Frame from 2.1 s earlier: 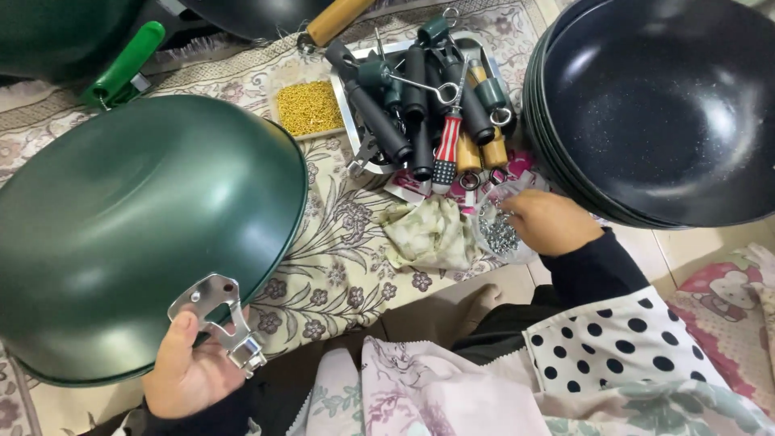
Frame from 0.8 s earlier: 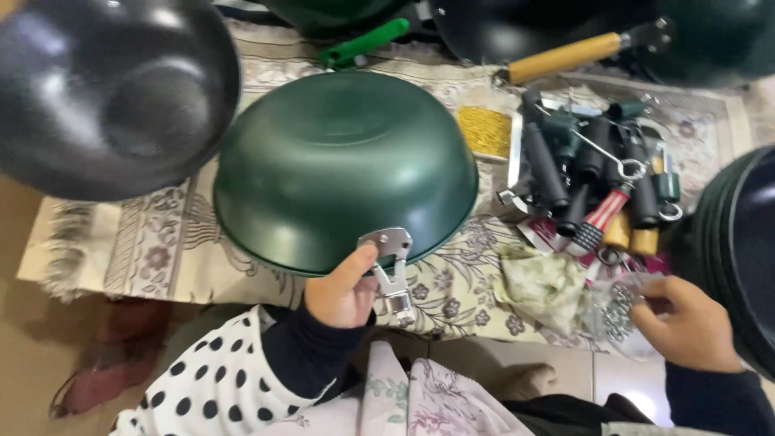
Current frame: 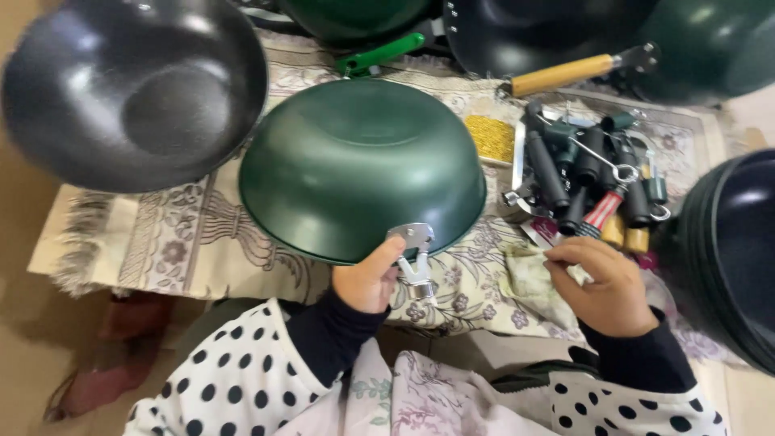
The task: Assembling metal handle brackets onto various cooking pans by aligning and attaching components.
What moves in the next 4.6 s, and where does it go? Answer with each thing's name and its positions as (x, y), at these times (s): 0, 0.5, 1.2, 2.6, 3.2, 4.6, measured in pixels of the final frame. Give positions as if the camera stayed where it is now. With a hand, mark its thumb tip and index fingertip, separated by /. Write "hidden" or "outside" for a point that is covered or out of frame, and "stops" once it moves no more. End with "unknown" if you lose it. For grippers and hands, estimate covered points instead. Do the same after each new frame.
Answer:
dark green wok without handle: (362, 170) (357, 171) (344, 166) (341, 167) (344, 166) (357, 168)
silver metal handle bracket: (415, 254) (385, 261) (365, 257) (357, 254) (362, 254) (426, 252)
left hand: (401, 240)/(388, 222) (372, 246)/(371, 239) (351, 243)/(363, 235) (345, 241)/(358, 234) (349, 240)/(361, 234) (424, 240)/(392, 205)
right hand: (548, 261)/(549, 257) (647, 296)/(636, 286) (594, 290)/(595, 292) (599, 294)/(598, 302) (593, 291)/(590, 295) (458, 257)/(454, 255)

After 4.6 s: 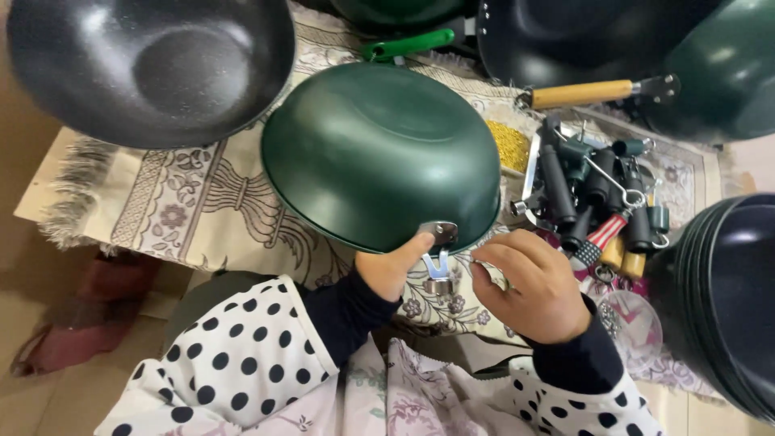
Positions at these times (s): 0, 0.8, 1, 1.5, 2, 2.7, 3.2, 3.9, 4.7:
silver metal handle bracket: (438, 251) (439, 267) stops
left hand: (438, 238)/(409, 199) (442, 237)/(421, 203) (442, 236)/(421, 205) (441, 238)/(424, 206) (445, 231)/(427, 205) (443, 230)/(426, 207) (441, 237)/(426, 208) (439, 233)/(426, 203) (435, 238)/(427, 216)
right hand: (477, 259)/(474, 256) (445, 229)/(439, 235) (446, 230)/(439, 236) (440, 241)/(441, 234) (446, 239)/(440, 229) (450, 235)/(442, 226) (450, 237)/(441, 235) stops

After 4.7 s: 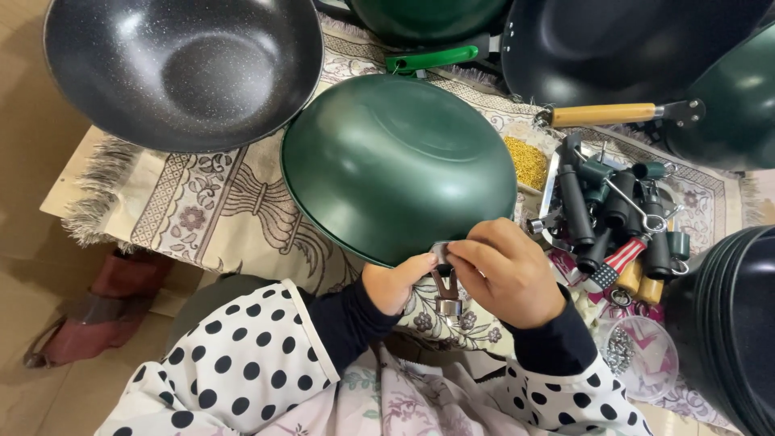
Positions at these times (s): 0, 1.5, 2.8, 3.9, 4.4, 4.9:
silver metal handle bracket: (446, 277) (444, 276) (439, 273) (426, 273) (421, 273) (427, 249)
left hand: (444, 250)/(437, 227) (444, 241)/(431, 234) (434, 250)/(421, 238) (416, 249)/(407, 232) (410, 250)/(406, 232) (406, 246)/(400, 225)
right hand: (457, 249)/(448, 246) (462, 247)/(450, 248) (461, 244)/(449, 245) (462, 251)/(448, 250) (457, 253)/(444, 248) (471, 261)/(481, 230)

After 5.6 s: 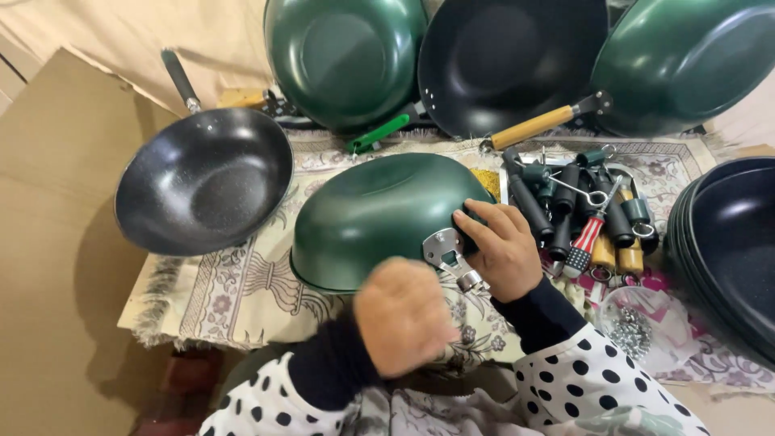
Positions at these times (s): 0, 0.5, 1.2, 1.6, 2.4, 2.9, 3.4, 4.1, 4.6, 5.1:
silver metal handle bracket: (451, 257) (460, 251) (462, 256) (462, 263) (468, 287) (471, 296) (467, 296) (449, 271) stops
left hand: (462, 330)/(441, 323) (434, 266)/(446, 229) (440, 265)/(444, 236) (441, 274)/(445, 242) (436, 293)/(452, 257) (443, 276)/(456, 267) (439, 275)/(453, 269) (432, 278)/(426, 264) (419, 286)/(419, 256) (416, 277)/(427, 252)
right hand: (477, 232)/(458, 214) (471, 228)/(460, 206) (448, 248)/(447, 245) (419, 272)/(423, 269) (464, 265)/(454, 259) (462, 262)/(453, 262) (453, 263)/(447, 258) (464, 264)/(461, 237) (466, 255)/(456, 248) (465, 255)/(453, 245)

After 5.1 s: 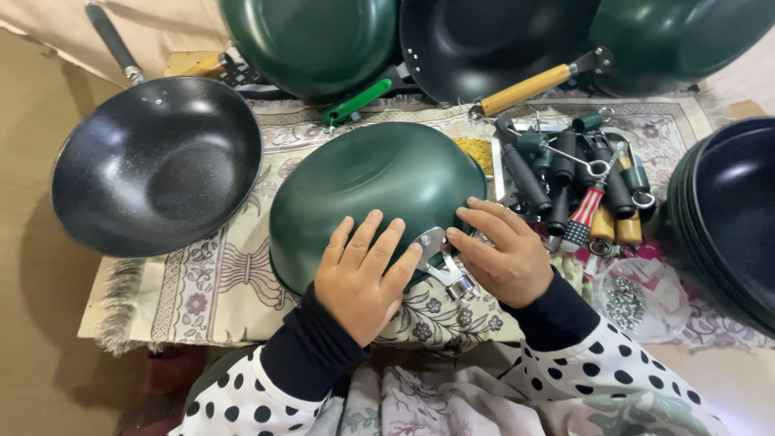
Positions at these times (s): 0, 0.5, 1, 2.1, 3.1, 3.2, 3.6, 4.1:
dark green wok without handle: (375, 203) (380, 201) (391, 193) (393, 199) (392, 196) (393, 197) (395, 199) (401, 198)
silver metal handle bracket: (441, 259) (451, 250) (448, 232) (455, 241) (458, 247) (462, 248) stops
crumpled pale green cloth: (573, 276) (573, 276) (573, 276) (535, 281) (514, 281) (516, 282) (533, 293) (533, 293)
left hand: (406, 272)/(418, 246) (411, 270)/(426, 247) (410, 255)/(421, 232) (414, 262)/(427, 239) (418, 272)/(431, 245) (419, 268)/(432, 246) (420, 272)/(435, 250) (427, 269)/(437, 251)
right hand: (458, 244)/(446, 235) (525, 228)/(519, 216) (621, 273)/(622, 260) (537, 314)/(527, 284) (520, 317)/(517, 288) (527, 308)/(526, 278) (616, 280)/(616, 255) (640, 296)/(629, 285)

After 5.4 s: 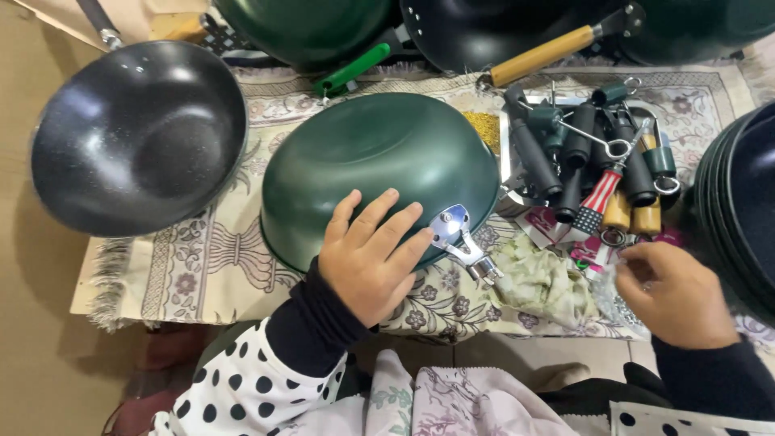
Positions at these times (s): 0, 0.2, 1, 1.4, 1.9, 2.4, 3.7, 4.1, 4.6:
dark green wok without handle: (378, 179) (373, 179) (358, 180) (366, 176) (365, 180) (361, 186) (373, 188) (372, 193) (366, 194)
silver metal handle bracket: (460, 240) (455, 236) (434, 248) (439, 246) (437, 248) (434, 255) (452, 244) (445, 250) (436, 254)
left hand: (405, 253)/(426, 235) (401, 256)/(420, 233) (390, 263)/(400, 241) (399, 256)/(410, 242) (399, 260)/(405, 249) (398, 265)/(402, 256) (427, 317)/(423, 287) (419, 266)/(407, 242) (404, 255)/(398, 246)
right hand: (621, 272)/(622, 258) (544, 271)/(543, 261) (423, 243)/(424, 231) (422, 248)/(421, 231) (423, 260)/(416, 235) (414, 265)/(401, 236) (454, 236)/(432, 239) (446, 242)/(444, 253) (434, 275)/(434, 246)

